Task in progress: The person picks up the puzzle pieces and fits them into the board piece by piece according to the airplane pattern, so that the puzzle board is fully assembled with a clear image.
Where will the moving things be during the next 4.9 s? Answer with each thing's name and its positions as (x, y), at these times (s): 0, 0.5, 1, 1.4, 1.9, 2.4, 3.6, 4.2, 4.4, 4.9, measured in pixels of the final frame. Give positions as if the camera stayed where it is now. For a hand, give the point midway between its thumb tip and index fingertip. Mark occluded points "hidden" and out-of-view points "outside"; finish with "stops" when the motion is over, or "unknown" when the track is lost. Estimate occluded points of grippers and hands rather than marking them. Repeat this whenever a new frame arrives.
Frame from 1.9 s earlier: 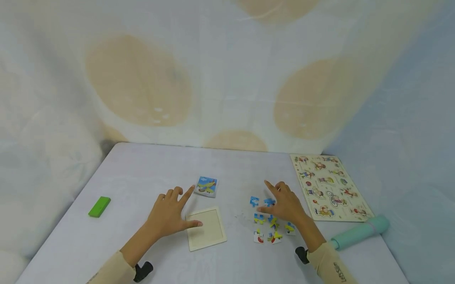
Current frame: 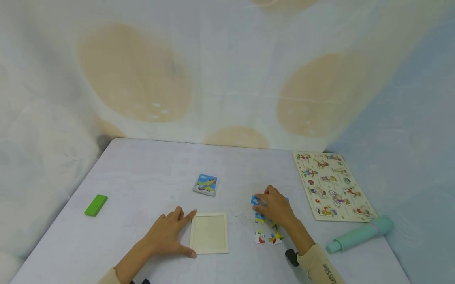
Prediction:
blue cloud corner puzzle piece: (255, 200) (256, 201) (257, 202) (253, 202) (229, 213) (215, 221) (201, 221) stops
right hand: (255, 202) (255, 202) (256, 203) (252, 205) (229, 215) (215, 222) (202, 222) (204, 238) (203, 238) (211, 232)

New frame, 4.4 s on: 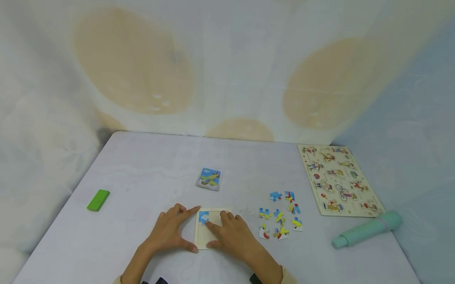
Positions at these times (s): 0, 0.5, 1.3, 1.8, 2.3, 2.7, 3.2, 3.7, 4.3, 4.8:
blue sky edge puzzle piece: (276, 196) (276, 196) (276, 196) (276, 196) (276, 196) (276, 195) (278, 197) (278, 196) (261, 201) (241, 210)
right hand: (207, 234) (215, 228) (247, 209) (277, 197) (278, 199) (276, 195) (276, 199) (276, 198) (260, 205) (240, 212)

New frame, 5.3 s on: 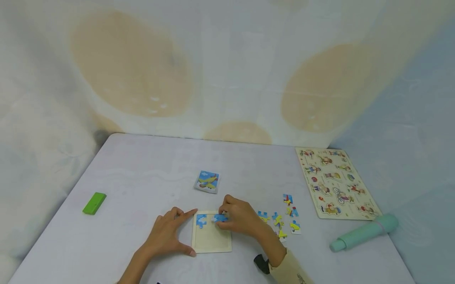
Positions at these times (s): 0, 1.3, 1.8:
blue sky edge puzzle piece: (220, 219) (210, 219) (210, 219)
right hand: (219, 220) (215, 231) (213, 232)

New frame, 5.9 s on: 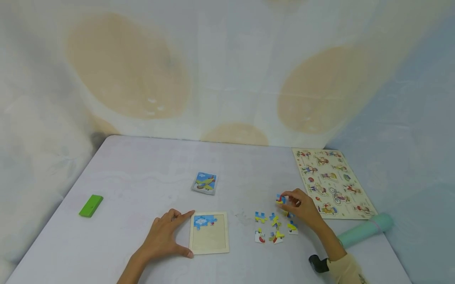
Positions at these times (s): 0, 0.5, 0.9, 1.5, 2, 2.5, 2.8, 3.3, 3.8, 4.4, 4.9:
airplane tail corner puzzle piece: (282, 200) (268, 203) (246, 214) (230, 220) (220, 219) stops
right hand: (280, 201) (267, 205) (247, 217) (230, 223) (220, 221) (219, 222) (220, 229) (218, 235) (216, 236) (221, 226) (249, 217)

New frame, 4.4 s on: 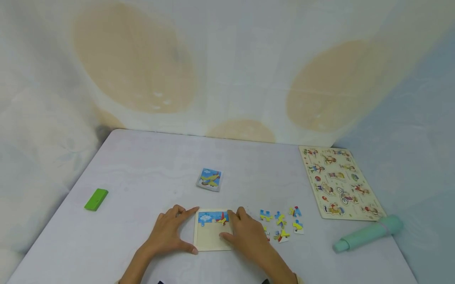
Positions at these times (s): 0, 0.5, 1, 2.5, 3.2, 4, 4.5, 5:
blue and yellow edge puzzle piece: (266, 215) (266, 214) (266, 214) (247, 221) (218, 229) (203, 230) stops
right hand: (225, 224) (254, 215) (267, 216) (248, 223) (219, 230) (204, 230) stops

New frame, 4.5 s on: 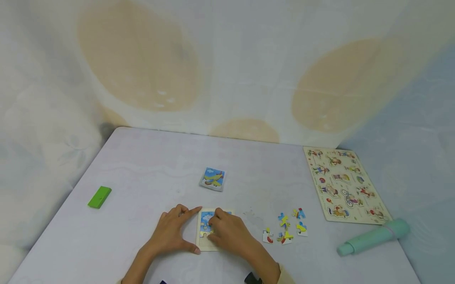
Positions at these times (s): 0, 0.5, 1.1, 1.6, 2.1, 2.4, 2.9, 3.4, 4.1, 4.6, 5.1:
yellow and blue center puzzle piece: (284, 219) (284, 219) (284, 219) (284, 219) (284, 219) (284, 219) (284, 219) (284, 219) (284, 220) (277, 219) (252, 224)
right hand: (209, 231) (209, 231) (207, 228) (209, 238) (230, 227) (254, 222) (278, 219) (283, 220) (283, 221) (275, 221) (250, 226)

